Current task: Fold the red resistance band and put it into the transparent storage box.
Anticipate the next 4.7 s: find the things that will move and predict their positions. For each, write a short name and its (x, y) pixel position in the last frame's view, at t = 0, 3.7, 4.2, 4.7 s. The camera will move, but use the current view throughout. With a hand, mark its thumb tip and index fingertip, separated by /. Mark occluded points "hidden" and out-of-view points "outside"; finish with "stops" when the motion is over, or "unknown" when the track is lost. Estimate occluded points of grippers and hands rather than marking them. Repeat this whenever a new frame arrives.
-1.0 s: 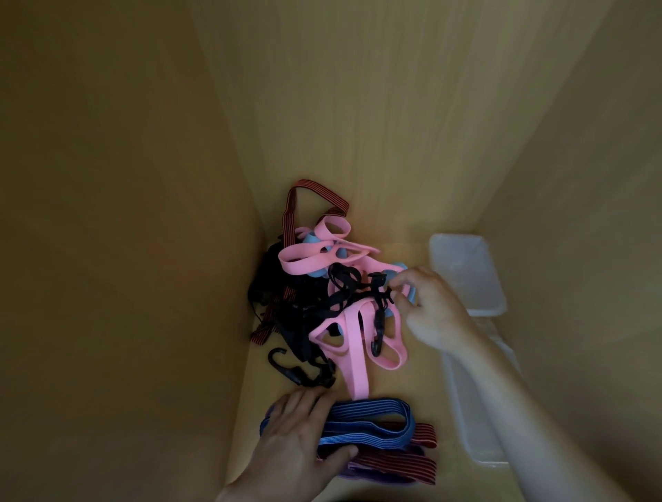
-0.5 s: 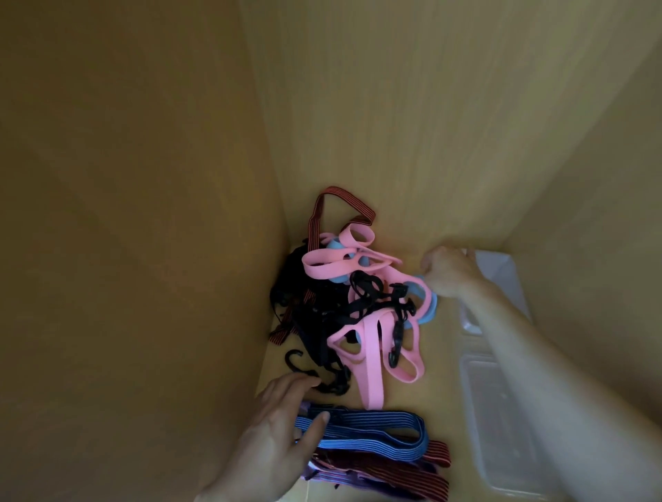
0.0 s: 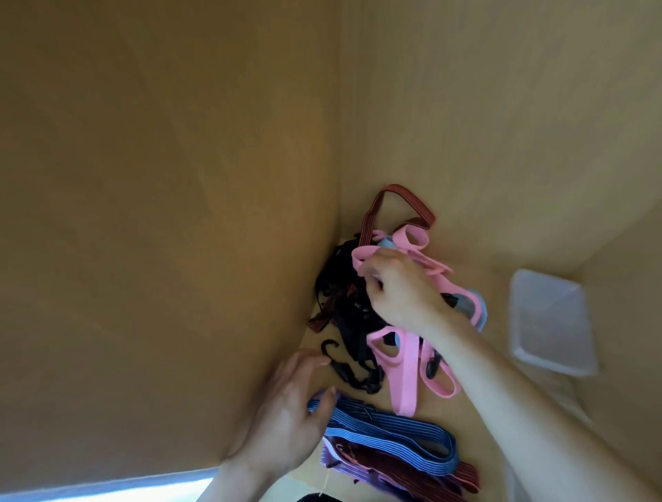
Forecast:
red striped elastic band with hooks: (385, 197) (521, 81) (449, 253) (433, 292)
left hand: (332, 387)/(332, 363) (459, 237)/(445, 240) (432, 244)/(452, 249) (458, 269)/(452, 256)
right hand: (376, 275)/(368, 281) outside (529, 293)/(526, 267) (481, 343)/(472, 321)

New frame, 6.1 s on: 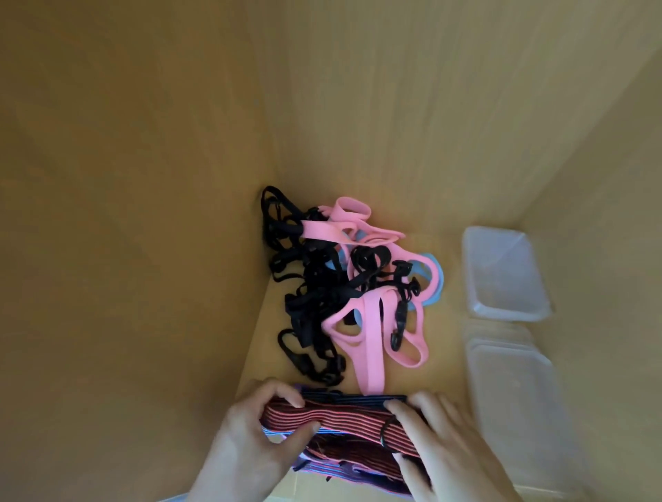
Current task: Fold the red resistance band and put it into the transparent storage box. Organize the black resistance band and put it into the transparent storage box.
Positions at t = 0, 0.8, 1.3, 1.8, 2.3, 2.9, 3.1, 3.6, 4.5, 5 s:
red striped elastic band with hooks: (341, 421) (349, 438) stops
tangled black straps: (319, 282) (319, 282) (319, 282) (319, 282) (322, 274) (321, 271) (328, 266) (339, 244) (328, 247) (318, 271)
left hand: (315, 431)/(299, 409) (344, 487)/(321, 398) (347, 480)/(326, 384) (314, 366)/(290, 308) (331, 367)/(322, 298) (281, 314)/(301, 300) (290, 284)/(308, 268) (286, 227)/(322, 209) (277, 208)/(308, 183) (274, 263)/(295, 240)
right hand: (445, 475)/(440, 412) (368, 477)/(382, 408) (367, 481)/(378, 406) outside/(387, 406) (380, 464)/(394, 374) (385, 448)/(387, 373) (397, 408)/(401, 352) (421, 321)/(419, 306) (363, 307)/(360, 288) (409, 313)/(404, 297)

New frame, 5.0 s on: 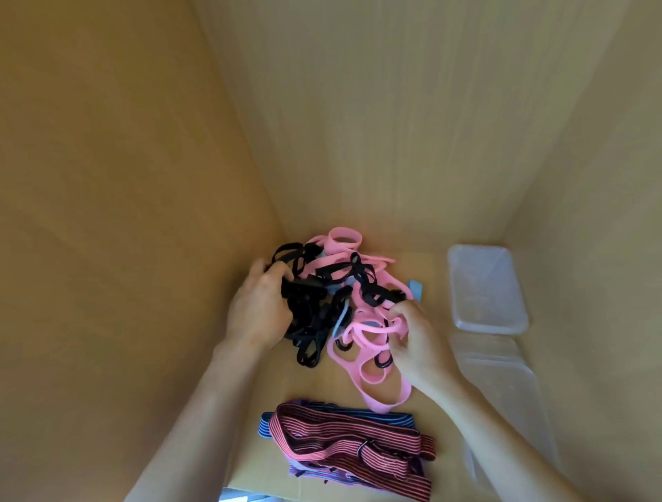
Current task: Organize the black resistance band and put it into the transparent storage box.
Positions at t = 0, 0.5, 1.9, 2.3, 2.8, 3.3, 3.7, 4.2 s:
tangled black straps: (310, 302) (317, 303) (296, 286) (304, 289) (310, 291) (295, 280) (275, 263) (271, 263)
bunch of pink and light blue rubber bands: (367, 316) (366, 316) (364, 312) (366, 311) (376, 306) (373, 302) (369, 311) (366, 310)
left hand: (273, 299)/(289, 278) (333, 342)/(312, 313) (269, 264)/(273, 269) (281, 253)/(283, 263) (290, 254)/(293, 263) (265, 238)/(271, 247) (243, 220)/(251, 227) (238, 224)/(249, 229)
right hand: (394, 334)/(388, 320) (388, 369)/(373, 342) (358, 325)/(362, 315) (356, 321)/(358, 325) (349, 353)/(352, 345) (360, 371)/(355, 361) (384, 324)/(383, 307) (328, 335)/(318, 309)

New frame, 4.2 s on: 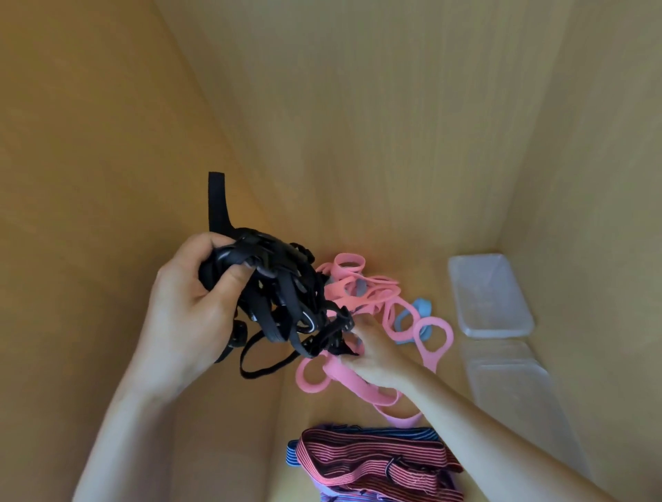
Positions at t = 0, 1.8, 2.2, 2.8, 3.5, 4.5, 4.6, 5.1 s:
tangled black straps: (277, 288) (407, 331) (412, 351) (418, 341) (395, 332) (389, 345) (390, 345) (397, 353)
bunch of pink and light blue rubber bands: (372, 326) (356, 307) stops
left hand: (245, 256)/(255, 260) (417, 358)/(412, 302) (391, 343)/(391, 294) (363, 339)/(356, 290) (303, 289)/(318, 279) (322, 340)/(323, 312) (303, 321)/(308, 307) (325, 300)/(324, 295)

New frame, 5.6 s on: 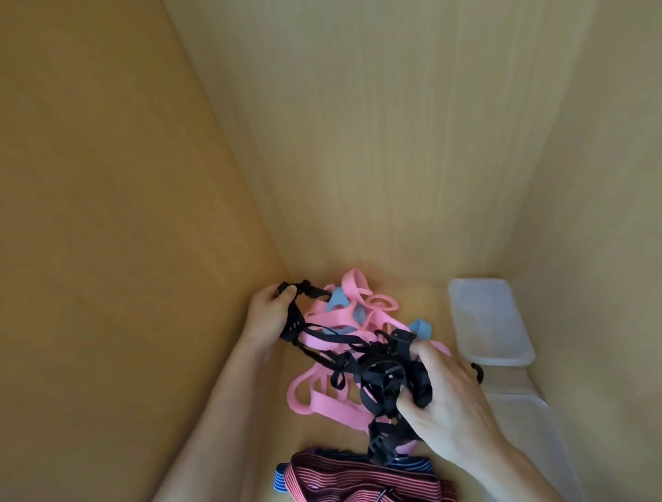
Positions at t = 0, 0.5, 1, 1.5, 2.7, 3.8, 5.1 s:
tangled black straps: (383, 377) (376, 380) (395, 379) (418, 391) (437, 405) (472, 353) (431, 343)
bunch of pink and light blue rubber bands: (341, 336) (341, 336) (341, 336) (341, 336) (341, 336) (372, 357) (344, 359)
left hand: (291, 290)/(299, 299) (286, 306)/(298, 308) (317, 309)/(340, 298) (386, 346)/(430, 352) (418, 361)/(418, 360) (369, 352)/(385, 339) (361, 328)/(374, 324)
right hand: (402, 392)/(407, 361) (398, 390)/(402, 359) (416, 396)/(418, 362) (419, 388)/(418, 330) (444, 401)/(438, 353) (497, 358)/(490, 307) (450, 349)/(446, 293)

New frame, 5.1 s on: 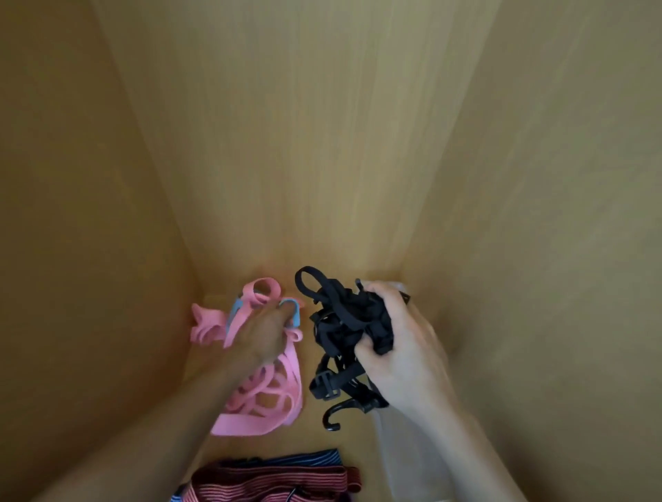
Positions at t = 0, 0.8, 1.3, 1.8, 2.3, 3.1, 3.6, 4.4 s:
red striped elastic band with hooks: (271, 484) (271, 484) (271, 484) (271, 484) (271, 484) (271, 484) (271, 484) (267, 498)
tangled black straps: (346, 333) (314, 332) (319, 362) (293, 298) (302, 327) (311, 325) (303, 323) (311, 338)
bunch of pink and light blue rubber bands: (261, 357) (234, 337) (236, 332) (222, 310) (226, 315) (229, 312) (221, 318) (224, 331)
left hand: (275, 328)/(289, 324) (268, 398)/(277, 322) (262, 336)/(268, 310) (213, 302)/(231, 274) (247, 345)/(255, 316) (255, 353)/(262, 304) (262, 355)/(271, 337) outside/(259, 451)
right hand: (362, 338)/(361, 287) (329, 332)/(334, 289) (328, 370)/(334, 318) (308, 284)/(318, 246) (293, 329)/(310, 293) (294, 318)/(314, 287) (308, 339)/(316, 308) (269, 475)/(272, 439)

